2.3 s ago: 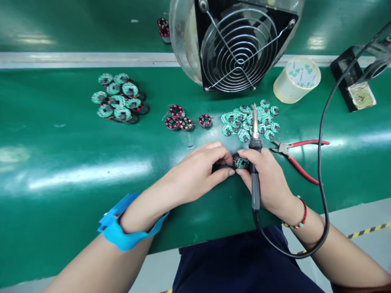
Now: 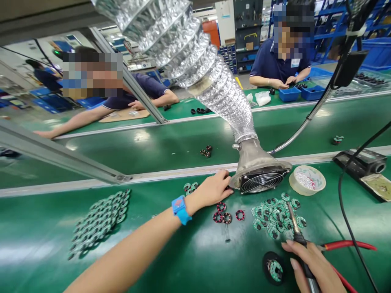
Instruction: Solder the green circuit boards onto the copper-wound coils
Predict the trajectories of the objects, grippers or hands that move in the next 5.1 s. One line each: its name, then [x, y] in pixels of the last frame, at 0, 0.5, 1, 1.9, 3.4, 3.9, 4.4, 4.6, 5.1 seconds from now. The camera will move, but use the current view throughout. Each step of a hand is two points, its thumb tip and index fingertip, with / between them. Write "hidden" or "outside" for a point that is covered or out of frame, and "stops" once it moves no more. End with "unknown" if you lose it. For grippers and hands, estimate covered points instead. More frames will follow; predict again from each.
soldering iron: hidden hidden [307, 254] [291, 276] hidden hidden outside [297, 282] [296, 278]
coil with green circuit board: [275, 269] [275, 269] [275, 269] [272, 262] [274, 261] [274, 261] [275, 262] [274, 263] [278, 267]
bunch of copper-wound coils: [206, 151] [199, 150] [212, 169] [224, 208] stops
small bunch of copper-wound coils: [223, 202] [209, 213] stops
left hand: [232, 192]/[232, 185] [205, 149]/[200, 141] [218, 165]/[216, 165] [265, 276]/[268, 273] [264, 263]/[265, 277] [263, 263]/[264, 278] [262, 263]/[265, 277] [263, 264]/[264, 276] [272, 276]/[277, 262]

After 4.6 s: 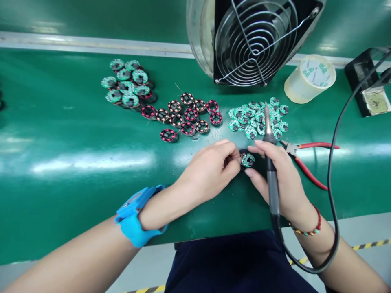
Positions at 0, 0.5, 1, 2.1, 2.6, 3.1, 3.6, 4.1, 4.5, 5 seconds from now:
soldering iron: [271, 167] [272, 164] [284, 169] [285, 175] [295, 173] [297, 173] [299, 171] [300, 170] [298, 168] [296, 162]
coil with green circuit board: [247, 160] [250, 162] [255, 159] [200, 122] hidden hidden hidden hidden hidden hidden
bunch of coils with green boards: [127, 85] [127, 85] [127, 85] [127, 85] [127, 85] [127, 75] [129, 77] [122, 77] [127, 80] [136, 78]
left hand: [235, 159]/[235, 167] [243, 167]/[250, 158] [248, 162]/[249, 155] [200, 128]/[199, 117] [121, 99]/[99, 83] [131, 85]/[147, 82] [147, 103]/[145, 79] [121, 98]/[89, 74] [115, 82]/[109, 83] [126, 76]/[117, 70]
right hand: [250, 167]/[250, 143] [254, 167]/[252, 146] [257, 167]/[266, 144] [255, 174]/[270, 152] [264, 167]/[282, 143] [267, 167]/[285, 143] [270, 168]/[283, 146] [271, 165]/[284, 143] [272, 163]/[283, 143] unknown

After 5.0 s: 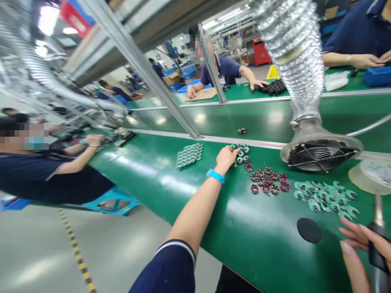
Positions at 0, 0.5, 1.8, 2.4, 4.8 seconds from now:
soldering iron: [369, 254] [370, 250] [365, 249] [364, 247] hidden
bunch of coils with green boards: [239, 154] [238, 156] [243, 152] [244, 151] [229, 136]
left hand: [236, 153]/[232, 150] [237, 160]/[236, 154] [244, 159]/[241, 145] [245, 158]/[243, 147] [237, 140]/[234, 136]

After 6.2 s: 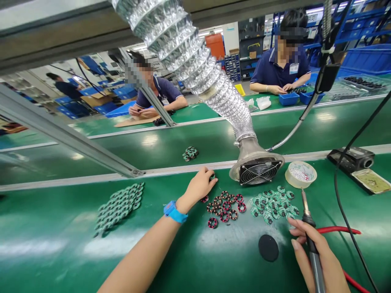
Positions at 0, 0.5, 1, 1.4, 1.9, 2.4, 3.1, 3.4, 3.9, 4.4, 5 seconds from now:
soldering iron: [311, 240] [308, 251] [291, 271] [299, 274] [295, 267] [292, 269] [295, 268] [291, 264] [298, 261] [301, 259] [303, 258]
pink copper-wound coil: [205, 199] [201, 199] [255, 263] [279, 276] [280, 263] [273, 257] [267, 253] [270, 250] [272, 257] stops
left hand: [215, 179]/[215, 176] [202, 203]/[204, 194] [256, 270]/[260, 255] [278, 279]/[282, 267] [278, 269]/[271, 266] [267, 262]/[269, 273] [274, 252]/[276, 249] [274, 255]/[275, 242] [272, 260]/[275, 246] stops
right hand: [294, 239]/[291, 221] [290, 246]/[287, 226] [275, 277]/[272, 247] [278, 279]/[276, 248] [275, 271]/[275, 242] [275, 269]/[271, 245] [276, 265]/[272, 245] [277, 260]/[272, 243] [281, 256]/[278, 235] [281, 256]/[282, 232] [282, 254]/[281, 230]

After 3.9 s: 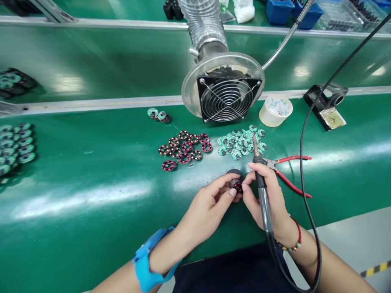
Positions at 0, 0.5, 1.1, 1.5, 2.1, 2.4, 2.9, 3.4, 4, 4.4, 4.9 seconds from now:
soldering iron: [261, 186] [265, 183] [266, 183] [262, 187] [260, 185] [263, 184] [261, 185] [251, 191] [256, 190] [259, 188] [253, 193]
pink copper-wound coil: [236, 186] [236, 185] [237, 187] [235, 188] [233, 188] [233, 189] [234, 191] [232, 191] [231, 194] [231, 190] [233, 186]
left hand: [237, 188]/[241, 178] [238, 186]/[241, 178] [239, 188]/[240, 180] [239, 193]/[240, 182] [237, 192]/[236, 182] [237, 189]/[237, 182] [237, 192]/[237, 185] [236, 196]/[236, 189] [234, 192]/[238, 187] [232, 186]/[236, 179] [238, 188]/[231, 182]
right hand: [246, 184]/[246, 167] [246, 184]/[251, 163] [248, 182]/[249, 163] [245, 185]/[243, 166] [245, 186]/[244, 167] [243, 188]/[245, 165] [246, 187]/[244, 168] [241, 189]/[232, 177] [243, 190]/[238, 178] [245, 190]/[242, 170] [238, 193]/[232, 177]

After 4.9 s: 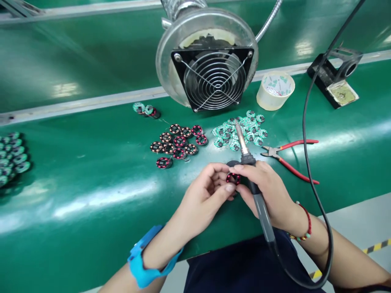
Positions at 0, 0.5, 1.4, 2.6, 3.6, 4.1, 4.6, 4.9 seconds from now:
soldering iron: [254, 186] [258, 189] [251, 188] [255, 189] [247, 171] [266, 160] [259, 179] [274, 166]
pink copper-wound coil: [233, 179] [230, 179] [231, 179] [237, 187] [233, 171] [232, 171] [238, 172] [233, 169]
green ring circuit board: hidden hidden hidden hidden hidden [222, 138] [239, 167] [251, 160]
left hand: [237, 181]/[230, 175] [237, 180]/[228, 175] [236, 181]/[230, 177] [232, 178]/[227, 188] [191, 156]/[190, 165] [219, 143]/[220, 142] [240, 166]/[233, 178] [232, 181]/[237, 162]
right hand: [239, 186]/[229, 170] [239, 189]/[232, 174] [237, 190]/[228, 173] [238, 190]/[227, 178] [233, 175]/[225, 161] [251, 162]/[245, 145] [241, 180]/[230, 168] [252, 167]/[251, 144]

